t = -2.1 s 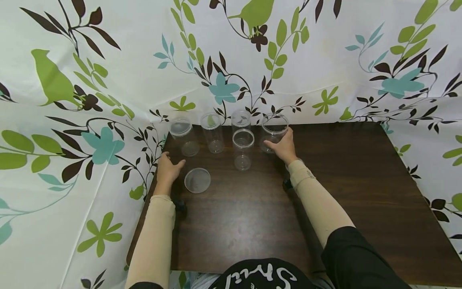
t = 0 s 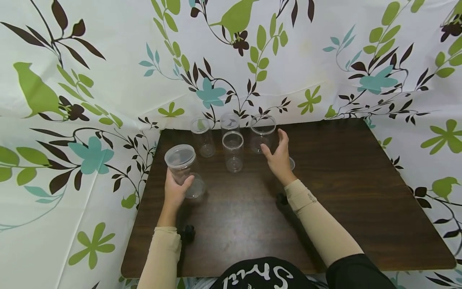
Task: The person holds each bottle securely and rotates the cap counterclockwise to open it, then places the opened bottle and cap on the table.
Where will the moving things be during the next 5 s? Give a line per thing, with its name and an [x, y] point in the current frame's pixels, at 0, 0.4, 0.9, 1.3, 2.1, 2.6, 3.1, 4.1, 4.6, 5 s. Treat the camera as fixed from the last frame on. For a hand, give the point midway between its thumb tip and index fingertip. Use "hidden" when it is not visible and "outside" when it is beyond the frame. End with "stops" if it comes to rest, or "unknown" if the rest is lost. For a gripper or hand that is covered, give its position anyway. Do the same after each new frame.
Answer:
wide clear plastic jar: [186, 173] [206, 185] [225, 191] [226, 193] [229, 195] [231, 202] [230, 192] [231, 192] [232, 197] [235, 204]
wide jar's clear lid: [180, 156] [204, 164] [223, 174] [226, 175] [231, 178] [235, 181] [233, 172] [235, 176] [236, 180] [240, 186]
left hand: [182, 171] [202, 179] [221, 189] [223, 190] [226, 193] [230, 195] [228, 191] [228, 189] [232, 195] [236, 201]
right hand: [270, 137] [237, 163] [221, 176] [222, 174] [225, 179] [229, 184] [233, 174] [229, 175] [230, 181] [236, 188]

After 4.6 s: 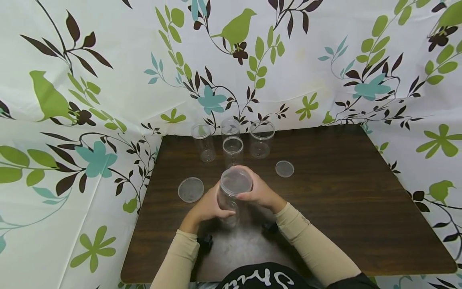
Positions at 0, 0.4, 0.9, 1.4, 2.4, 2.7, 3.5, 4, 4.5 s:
wide clear plastic jar: [232, 200] [235, 207] [231, 193] [233, 188] [237, 204] [237, 208] [233, 187] [234, 187] [237, 199]
wide jar's clear lid: [236, 181] [240, 188] [234, 174] [239, 173] [240, 181] [241, 186] [236, 170] [239, 172] [240, 178]
left hand: [232, 198] [236, 204] [231, 189] [232, 186] [237, 200] [239, 204] [230, 183] [233, 184] [236, 194]
right hand: [230, 183] [236, 190] [239, 175] [235, 173] [236, 184] [237, 189] [239, 173] [236, 171] [235, 180]

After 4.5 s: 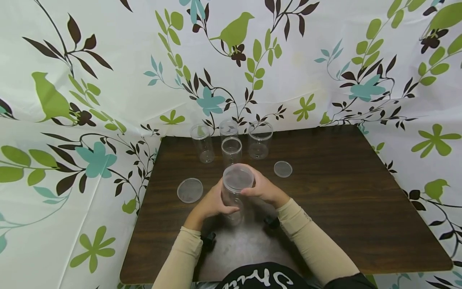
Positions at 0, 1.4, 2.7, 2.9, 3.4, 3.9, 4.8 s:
wide clear plastic jar: [235, 198] [231, 190] [230, 196] [228, 193] [230, 191] [232, 197] [227, 193]
wide jar's clear lid: [238, 177] [234, 175] [228, 175] [226, 172] [231, 174] [233, 179] [227, 174]
left hand: [235, 194] [229, 186] [229, 191] [226, 187] [228, 185] [230, 190] [226, 188]

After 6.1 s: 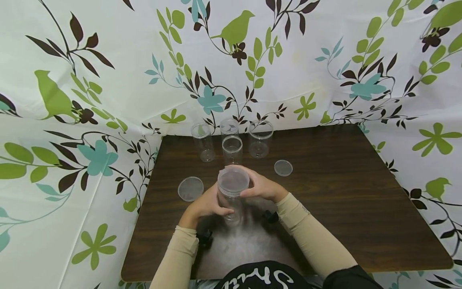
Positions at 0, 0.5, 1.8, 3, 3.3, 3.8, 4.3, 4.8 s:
wide clear plastic jar: [232, 200] [233, 202] [230, 200] [228, 197] [225, 191] [225, 186] [228, 184] [231, 184]
wide jar's clear lid: [233, 180] [236, 182] [230, 181] [263, 154] [273, 154] [285, 149] [298, 156] [303, 161]
left hand: [232, 196] [233, 195] [230, 197] [227, 194] [224, 189] [224, 186] [226, 184] [230, 183]
right hand: [229, 182] [233, 180] [227, 181] [266, 149] [273, 144] [285, 144] [298, 151] [302, 158]

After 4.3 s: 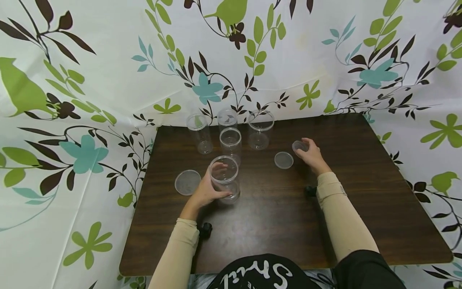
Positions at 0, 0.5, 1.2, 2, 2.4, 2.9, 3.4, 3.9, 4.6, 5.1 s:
wide clear plastic jar: [226, 181] [229, 179] [246, 176] [266, 156] [266, 152] [265, 151] stops
wide jar's clear lid: [300, 149] [305, 154] stops
left hand: [224, 181] [228, 179] [245, 175] [263, 156] [262, 154] [261, 153] [260, 154] stops
right hand: [300, 144] [304, 151] [305, 154] [305, 154] [305, 154] [304, 154] [304, 151] [277, 114] [228, 110] [223, 111]

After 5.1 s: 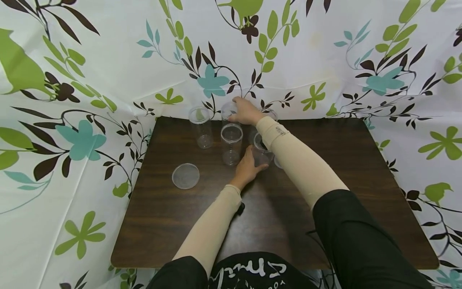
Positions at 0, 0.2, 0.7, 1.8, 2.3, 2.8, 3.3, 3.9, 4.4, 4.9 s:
slim clear plastic jar: [230, 124] [232, 119] [250, 89] [245, 155] [238, 171] [239, 179] [237, 183] [240, 196] [231, 184] [231, 180]
slim jar's clear lid: [230, 111] [233, 104] [265, 75] [274, 143] [257, 159] [251, 166] [249, 167] [250, 174] [235, 163] [239, 162]
left hand: [259, 155] [259, 155] [259, 155] [254, 186] [236, 176] [236, 183] [238, 187] [244, 197] [234, 184] [232, 180]
right hand: [228, 106] [230, 100] [266, 70] [278, 143] [260, 160] [247, 164] [240, 166] [244, 172] [243, 169] [242, 163]

